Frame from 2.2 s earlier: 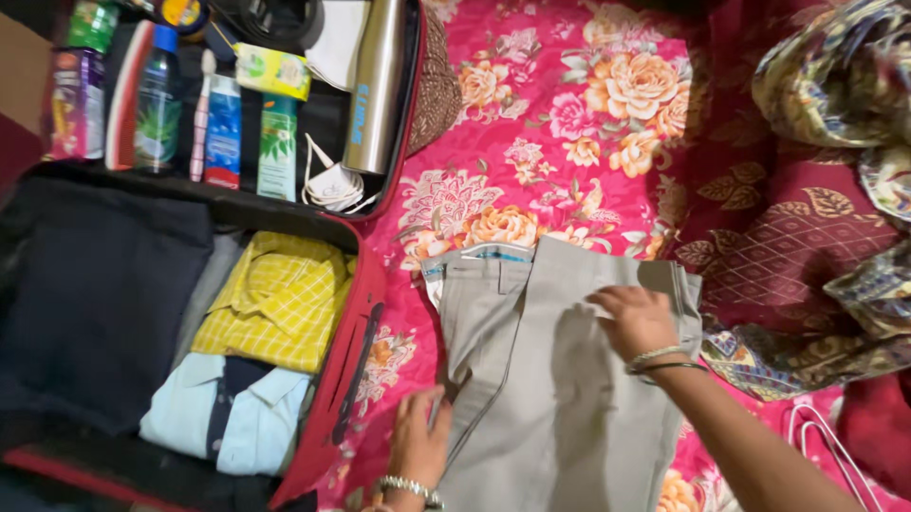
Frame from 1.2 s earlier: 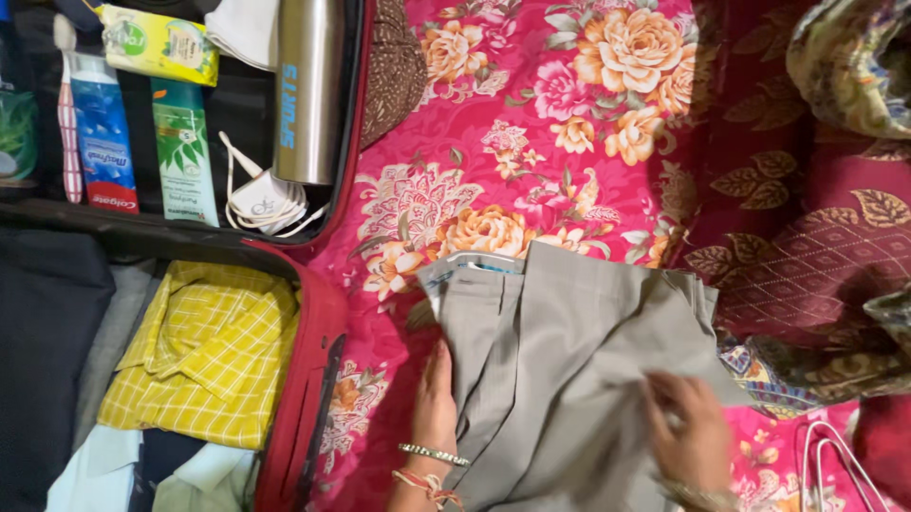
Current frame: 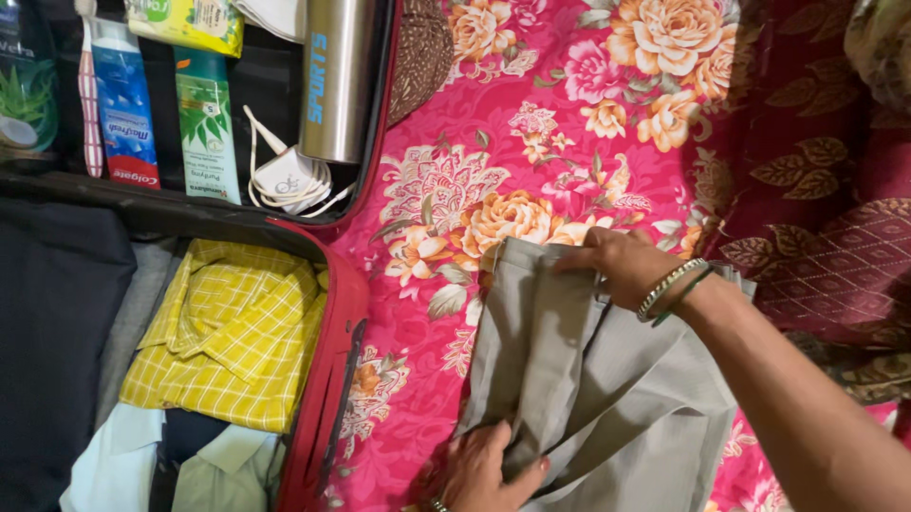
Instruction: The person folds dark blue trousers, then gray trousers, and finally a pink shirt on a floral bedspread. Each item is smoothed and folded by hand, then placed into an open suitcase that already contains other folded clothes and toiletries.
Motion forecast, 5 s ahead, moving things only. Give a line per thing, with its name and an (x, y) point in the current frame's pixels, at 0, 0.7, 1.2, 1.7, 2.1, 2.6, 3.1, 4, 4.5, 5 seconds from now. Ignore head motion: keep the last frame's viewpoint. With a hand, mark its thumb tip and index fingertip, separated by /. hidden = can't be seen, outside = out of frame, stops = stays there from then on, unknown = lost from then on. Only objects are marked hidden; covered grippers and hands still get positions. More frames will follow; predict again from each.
gray trousers: (605, 405) (610, 401) (621, 402) (608, 400) (599, 392) (612, 384) (613, 379) (578, 407) (589, 414) (592, 413)
left hand: (537, 468)/(505, 422) (497, 344)/(478, 335) (561, 368)/(562, 326) (539, 332)/(536, 330) (561, 314)/(538, 302) (554, 434)/(553, 364) (603, 446)/(624, 398) (492, 482)/(473, 462) outside outside
right hand: (592, 285)/(556, 270) (532, 219)/(537, 198) (698, 420)/(714, 419) (631, 335)/(636, 302) (610, 368)/(629, 323) (564, 393)/(543, 337) (594, 478)/(589, 435) (640, 499)/(649, 488) outside outside

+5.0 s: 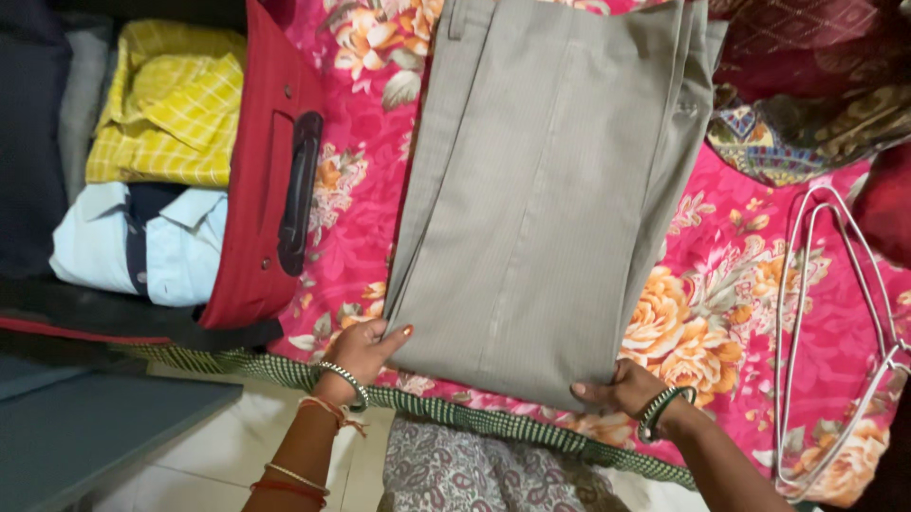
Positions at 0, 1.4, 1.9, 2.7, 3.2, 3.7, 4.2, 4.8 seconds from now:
gray trousers: (548, 199) (548, 217) (553, 200) (542, 198) (543, 188) (536, 217) (545, 186) (536, 212)
left hand: (408, 332)/(383, 352) (530, 236)/(549, 183) (521, 224)/(551, 189) (554, 211)/(583, 174) (551, 243)/(582, 194) (533, 339)/(541, 297) (497, 334)/(505, 316) (460, 376)/(466, 376)
right hand: (578, 392)/(580, 386) (582, 227)/(572, 173) (546, 265)/(514, 229) (572, 238)/(556, 194) (542, 254)/(561, 202) (537, 348)/(535, 326) (560, 355)/(560, 309) (555, 390)/(544, 381)

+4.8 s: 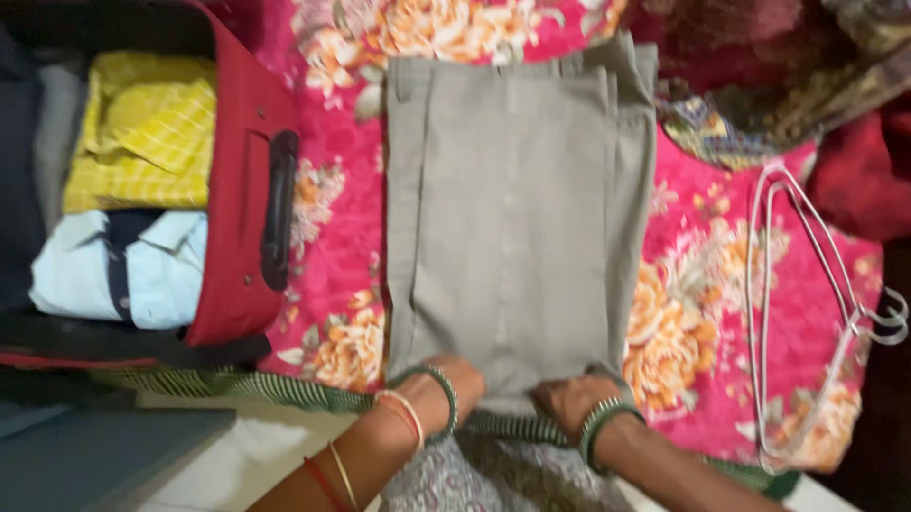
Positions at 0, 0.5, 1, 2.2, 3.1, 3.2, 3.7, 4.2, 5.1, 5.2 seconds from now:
gray trousers: (512, 235) (515, 272) (513, 265) (522, 215) (517, 223) (516, 224) (514, 220) (517, 226) (527, 246) (525, 245)
left hand: (451, 401)/(458, 401) (459, 456)/(472, 451) (456, 384)/(465, 367) (466, 122)/(470, 90) (512, 232)/(502, 186) (495, 243)/(486, 196) (483, 248)/(468, 197) (439, 228)/(385, 184) (468, 224)/(448, 205) (471, 222)/(446, 207)
right hand: (547, 407)/(536, 400) (563, 452)/(558, 445) (587, 392)/(579, 381) (599, 135)/(617, 96) (519, 215)/(527, 175) (502, 234)/(510, 190) (575, 245)/(593, 200) (599, 212)/(657, 175) (567, 230)/(580, 196) (559, 231)/(578, 186)

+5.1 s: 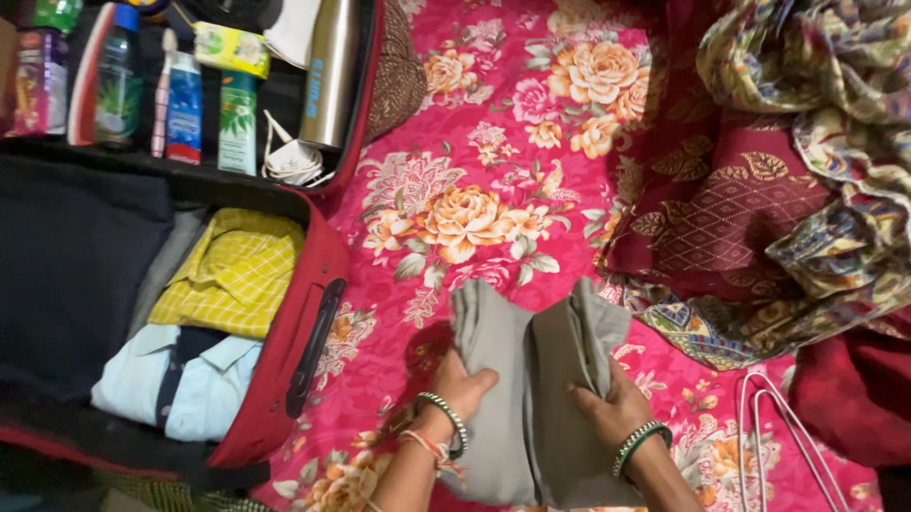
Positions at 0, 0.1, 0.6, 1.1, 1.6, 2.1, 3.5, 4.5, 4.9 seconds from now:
gray trousers: (538, 398) (536, 400) (401, 368) (78, 302) (45, 302) (40, 303) (3, 287) (41, 282) outside
left hand: (490, 371)/(473, 350) (492, 371)/(473, 352) (370, 373)/(363, 358) (117, 343)/(111, 329) (54, 367)/(47, 367) (49, 394)/outside (71, 397)/(23, 334) (61, 403)/(48, 337) (25, 377)/outside
right hand: (574, 390)/(586, 360) (567, 391)/(585, 353) (488, 342)/(508, 285) (163, 243)/(148, 202) (98, 223)/(92, 206) (106, 206)/(102, 173) (64, 281)/(30, 223) (135, 309)/(129, 260) (70, 345)/(27, 255)

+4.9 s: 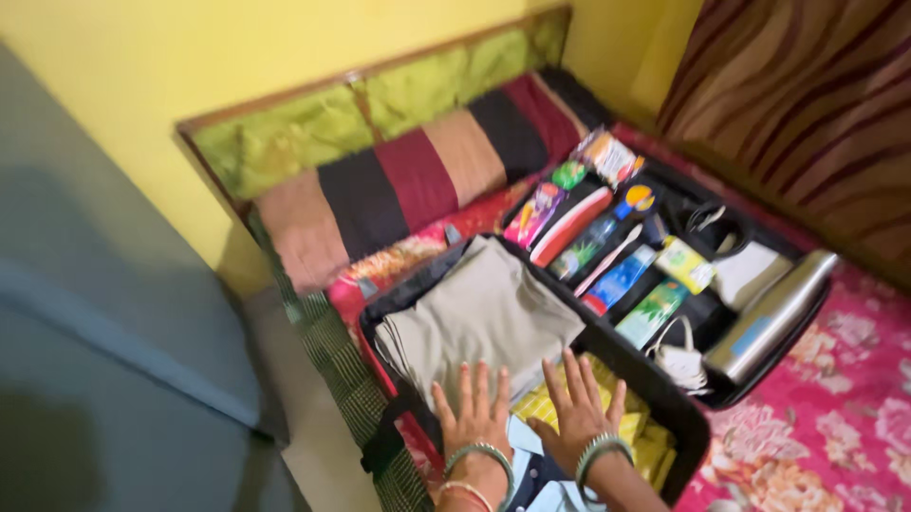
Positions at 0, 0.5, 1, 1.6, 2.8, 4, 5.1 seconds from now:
left hand: (499, 424)/(502, 365) outside/(490, 447) unknown
right hand: (530, 423)/(546, 358) outside/(494, 410) outside outside outside outside outside

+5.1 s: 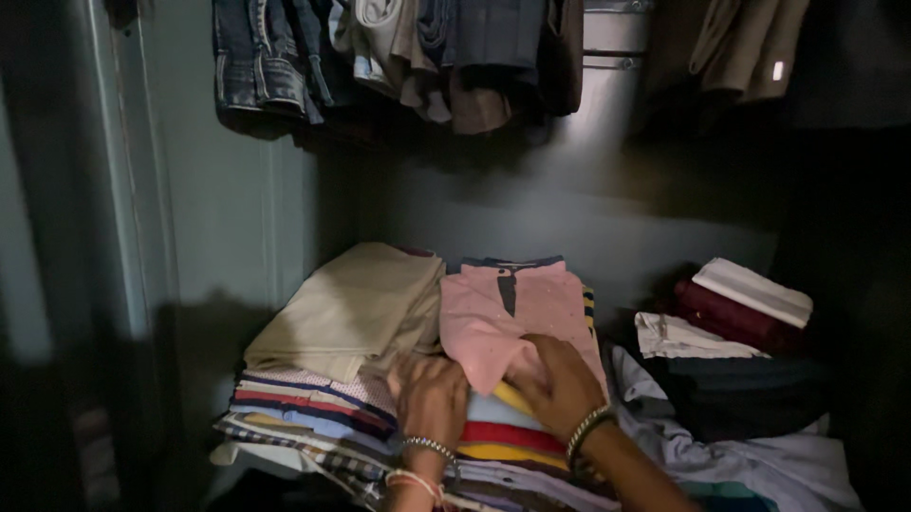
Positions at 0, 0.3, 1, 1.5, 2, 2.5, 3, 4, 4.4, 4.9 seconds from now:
folded pink and yellow-striped shirts: (515, 324) (513, 330) (530, 335) (563, 381) outside hidden hidden hidden hidden hidden
left hand: (465, 377)/(467, 372) (480, 353)/(477, 343) (487, 380)/(497, 369) (512, 411)/(521, 385) outside/(680, 510) unknown
right hand: (516, 374)/(525, 333) (537, 377)/(557, 338) (583, 380)/(583, 334) (645, 447)/(656, 383) outside unknown

